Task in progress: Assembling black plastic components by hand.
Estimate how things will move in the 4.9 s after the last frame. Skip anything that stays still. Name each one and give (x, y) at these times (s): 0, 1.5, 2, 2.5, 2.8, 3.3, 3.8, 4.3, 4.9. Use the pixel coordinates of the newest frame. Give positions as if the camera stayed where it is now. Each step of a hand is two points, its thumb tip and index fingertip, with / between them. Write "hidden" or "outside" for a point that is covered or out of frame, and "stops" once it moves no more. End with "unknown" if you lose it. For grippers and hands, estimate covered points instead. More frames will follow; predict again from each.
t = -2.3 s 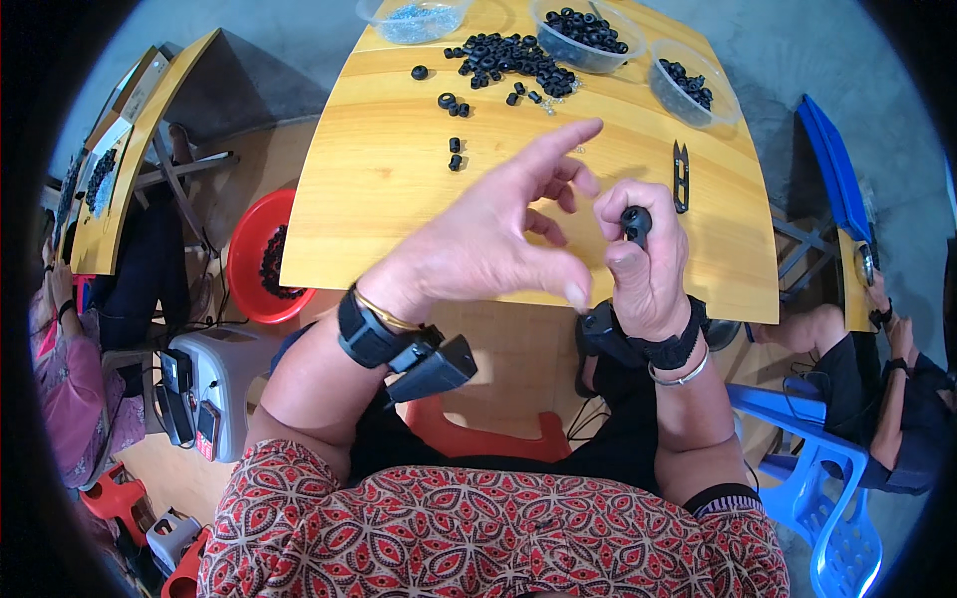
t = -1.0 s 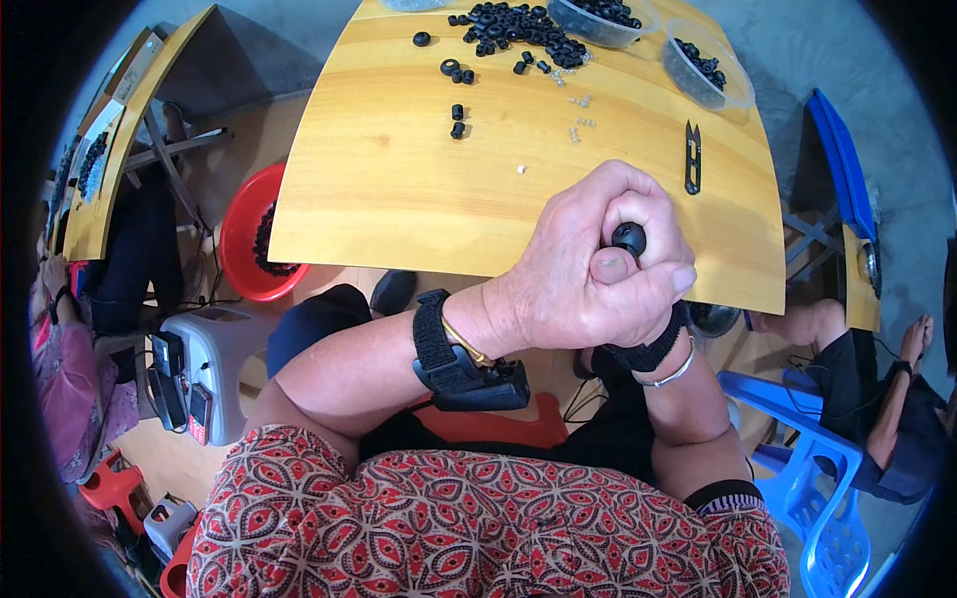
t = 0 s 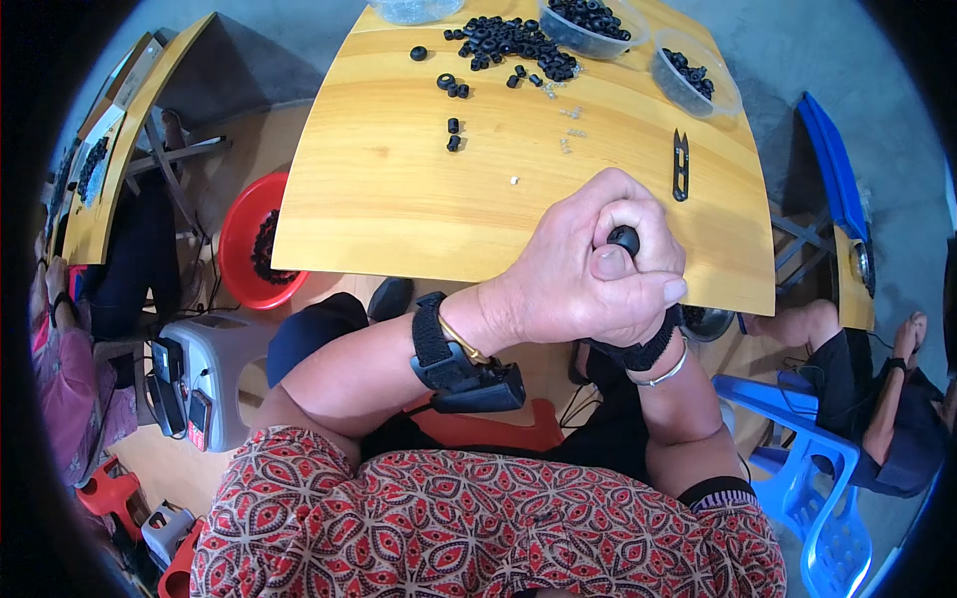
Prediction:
black plastic cord lock assembly: (624, 241) (684, 191) (634, 180) (623, 187) (614, 189) (606, 193) (607, 188) (615, 217) (572, 205)
left hand: (667, 281)/(649, 223) (590, 137)/(619, 184) (597, 159)/(641, 193) (595, 167)/(626, 193) (589, 170)/(614, 192) (593, 185)/(618, 202) (592, 182)/(611, 194) (602, 204)/(602, 227) (575, 212)/(569, 203)
right hand: (572, 249)/(595, 230) (687, 192)/(651, 179) (668, 157)/(591, 164) (661, 156)/(582, 163) (648, 158)/(566, 169) (653, 158)/(576, 172) (683, 164)/(648, 163) (664, 200)/(638, 170) (589, 218)/(585, 194)

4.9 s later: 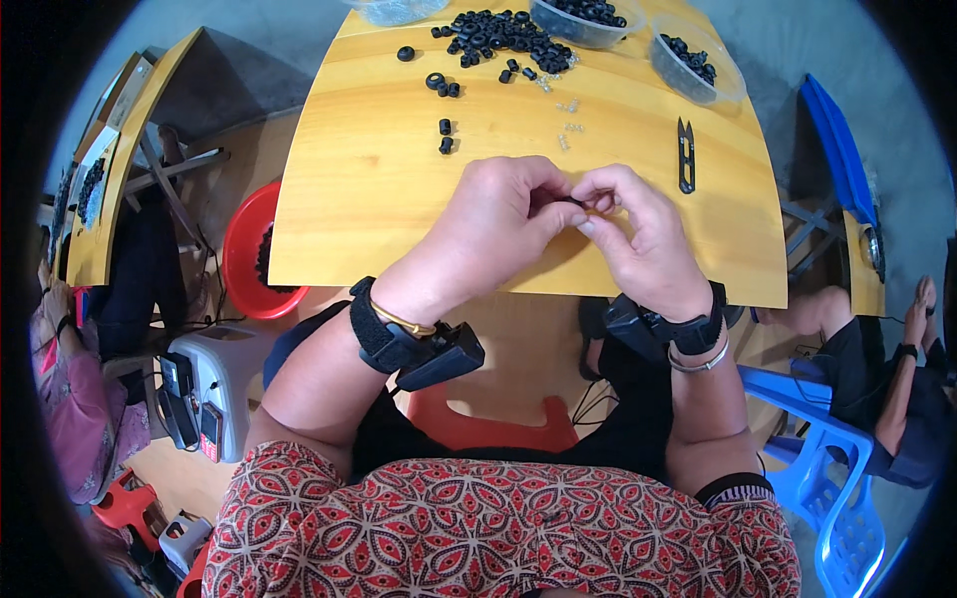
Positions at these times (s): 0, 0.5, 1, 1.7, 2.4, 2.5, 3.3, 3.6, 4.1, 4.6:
black plastic cord lock assembly: (573, 203) hidden hidden (578, 208) (568, 211) (567, 211) hidden hidden (585, 177) (591, 175)
left hand: (575, 210)/(569, 201) (576, 221)/(578, 206) (582, 218)/(590, 197) (565, 199)/(569, 194) (566, 220)/(567, 204) (567, 220)/(567, 204) (575, 213)/(576, 204) (575, 217)/(577, 207) (591, 188)/(578, 193) (568, 162)/(586, 184)
right hand: (591, 216)/(586, 191) (593, 211)/(597, 209) (598, 205)/(595, 205) (585, 220)/(593, 210) (582, 213)/(591, 211) (580, 212)/(591, 210) (576, 217)/(576, 217) (575, 217)/(573, 221) (606, 176)/(606, 190) (593, 182)/(600, 162)

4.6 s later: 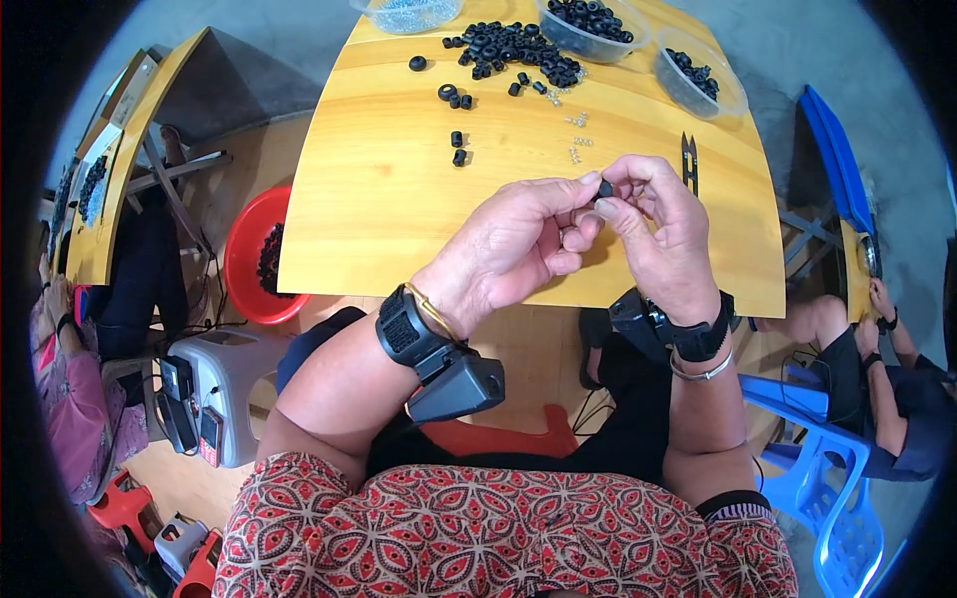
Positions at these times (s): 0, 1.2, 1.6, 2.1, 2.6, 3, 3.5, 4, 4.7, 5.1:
black plastic cord lock assembly: (603, 190) (598, 191) (611, 208) hidden hidden hidden hidden hidden hidden hidden
round black plastic housing: (447, 93) (447, 93) (447, 93) (447, 93) (447, 93) (460, 91) (497, 86) stops
small black plastic plunger: (459, 157) (459, 157) (459, 157) (459, 157) (459, 157) (468, 145) (479, 131) (523, 114) (578, 95) hidden
small black plastic plunger: (456, 139) (456, 139) (456, 139) (456, 139) (456, 139) (460, 140) (468, 119) (479, 111) stops
small black plastic plunger: (465, 102) (465, 102) (465, 102) (465, 102) (465, 102) (485, 100) (509, 98) (504, 99) stops
left hand: (581, 177)/(597, 199) (582, 182)/(594, 195) (589, 191)/(600, 208) (592, 213)/(587, 245) (500, 209)/(487, 212) (440, 153)/(452, 152) (463, 131)/(478, 129) (462, 146)/(459, 123) (479, 137)/(492, 124) (463, 142)/(483, 134)
right hand: (604, 197)/(610, 177) (609, 191)/(608, 186) (615, 210)/(619, 197) (671, 85)/(668, 76) (495, 90)/(501, 79) (468, 107)/(458, 86) (518, 95)/(510, 75) (499, 134)/(506, 126) (571, 81)/(562, 89) (511, 78)/(532, 75)

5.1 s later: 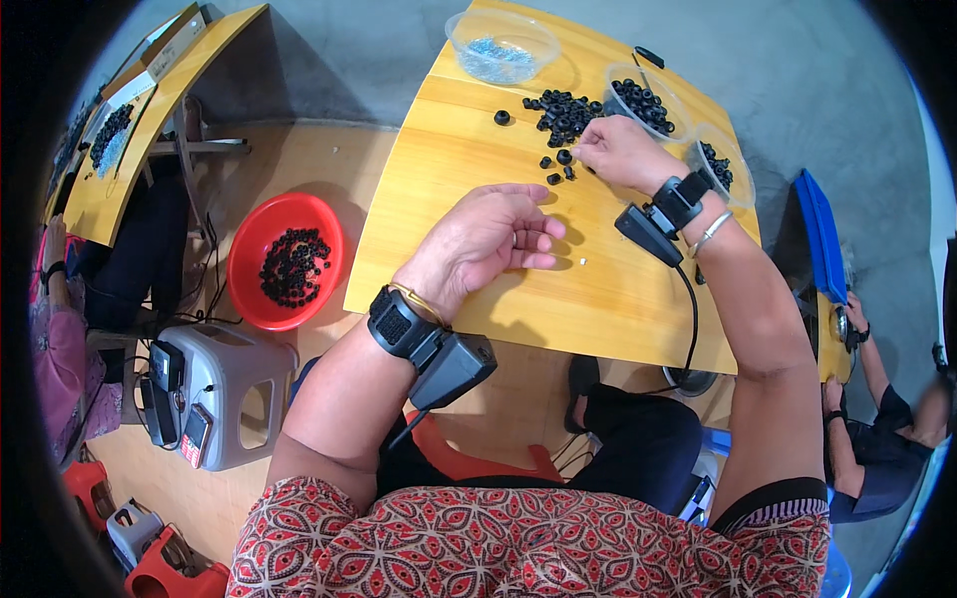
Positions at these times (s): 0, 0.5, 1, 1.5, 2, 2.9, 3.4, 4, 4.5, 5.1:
round black plastic housing: (564, 155) (590, 162) (634, 243) (625, 257) (622, 262) (578, 201) (588, 204) (573, 197) (597, 222) (628, 263)
small metal spring: hidden hidden hidden hidden hidden hidden hidden (625, 226) (639, 215) (635, 272)
left hand: (540, 204)/(549, 197) (553, 188)/(574, 198) (624, 224)/(643, 241) (620, 243)/(640, 254) (614, 247)/(630, 252) (568, 190)/(585, 188) (574, 195)/(597, 194) (563, 189)/(581, 194) (585, 212)/(601, 218) (620, 256)/(634, 255)
right hand: (574, 149)/(589, 149) (599, 168)/(594, 154) (683, 236)/(671, 230) (682, 256)/(664, 236) (674, 267)/(665, 247) (626, 233)/(632, 230) (621, 225)/(626, 221) (627, 229)/(633, 222) (652, 224)/(653, 223) (649, 280)/(653, 276)

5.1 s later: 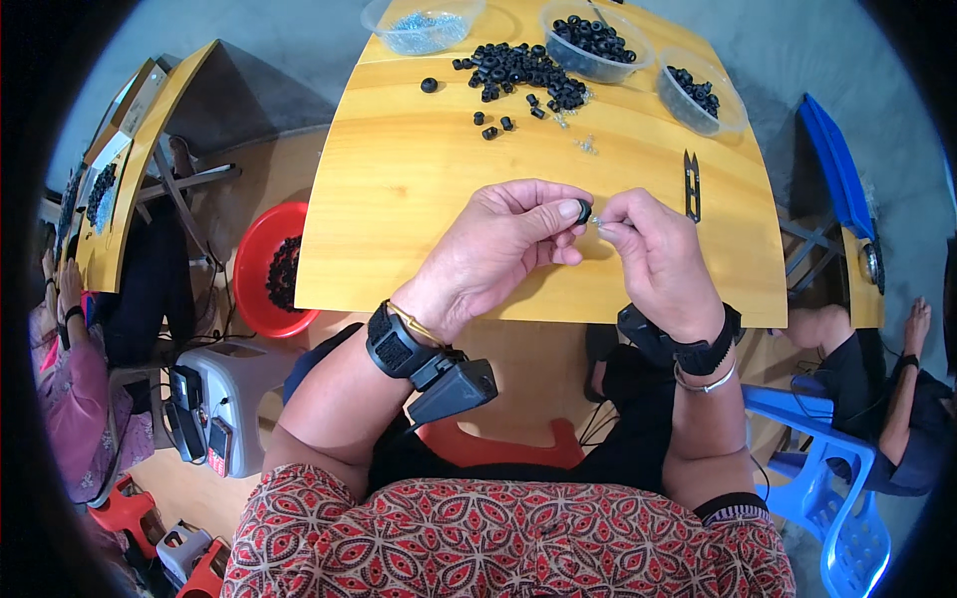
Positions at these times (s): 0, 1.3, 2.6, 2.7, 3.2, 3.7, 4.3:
small black plastic plunger: hidden (658, 203) (633, 201) (632, 200) (629, 196) (617, 206) (608, 213)
right hand: (613, 227)/(616, 221) (664, 181)/(659, 173) (636, 204)/(625, 178) (635, 202)/(629, 179) (636, 201)/(627, 180) (617, 216)/(623, 194) (609, 222)/(612, 203)

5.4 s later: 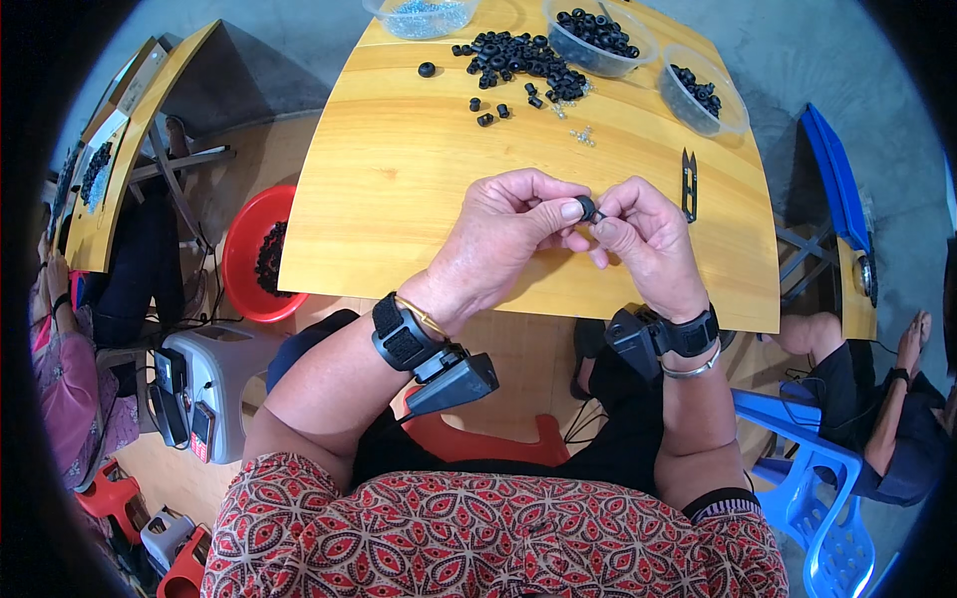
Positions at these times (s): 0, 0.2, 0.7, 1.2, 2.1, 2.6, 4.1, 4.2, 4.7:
round black plastic housing: (585, 208) (588, 213) (585, 224) (587, 212) (594, 215) (596, 216) (663, 217) (659, 225) (650, 242)
small black plastic plunger: (598, 217) (601, 222) (594, 233) (596, 232) (600, 228) hidden (673, 234) (670, 243) hidden
left hand: (571, 205)/(583, 194) (574, 208)/(586, 201) (576, 218)/(585, 215) (574, 209)/(578, 204) (581, 211)/(576, 156) (585, 218)/(548, 134) (602, 251)/(572, 96) (634, 318)/(622, 116) (673, 323)/(664, 204)
right hand: (596, 221)/(604, 218) (595, 227)/(606, 224) (592, 236)/(610, 239) (597, 227)/(612, 230) (618, 233)/(570, 176) (598, 234)/(561, 185) (705, 246)/(627, 194) (703, 259)/(620, 206) (681, 272)/(615, 235)

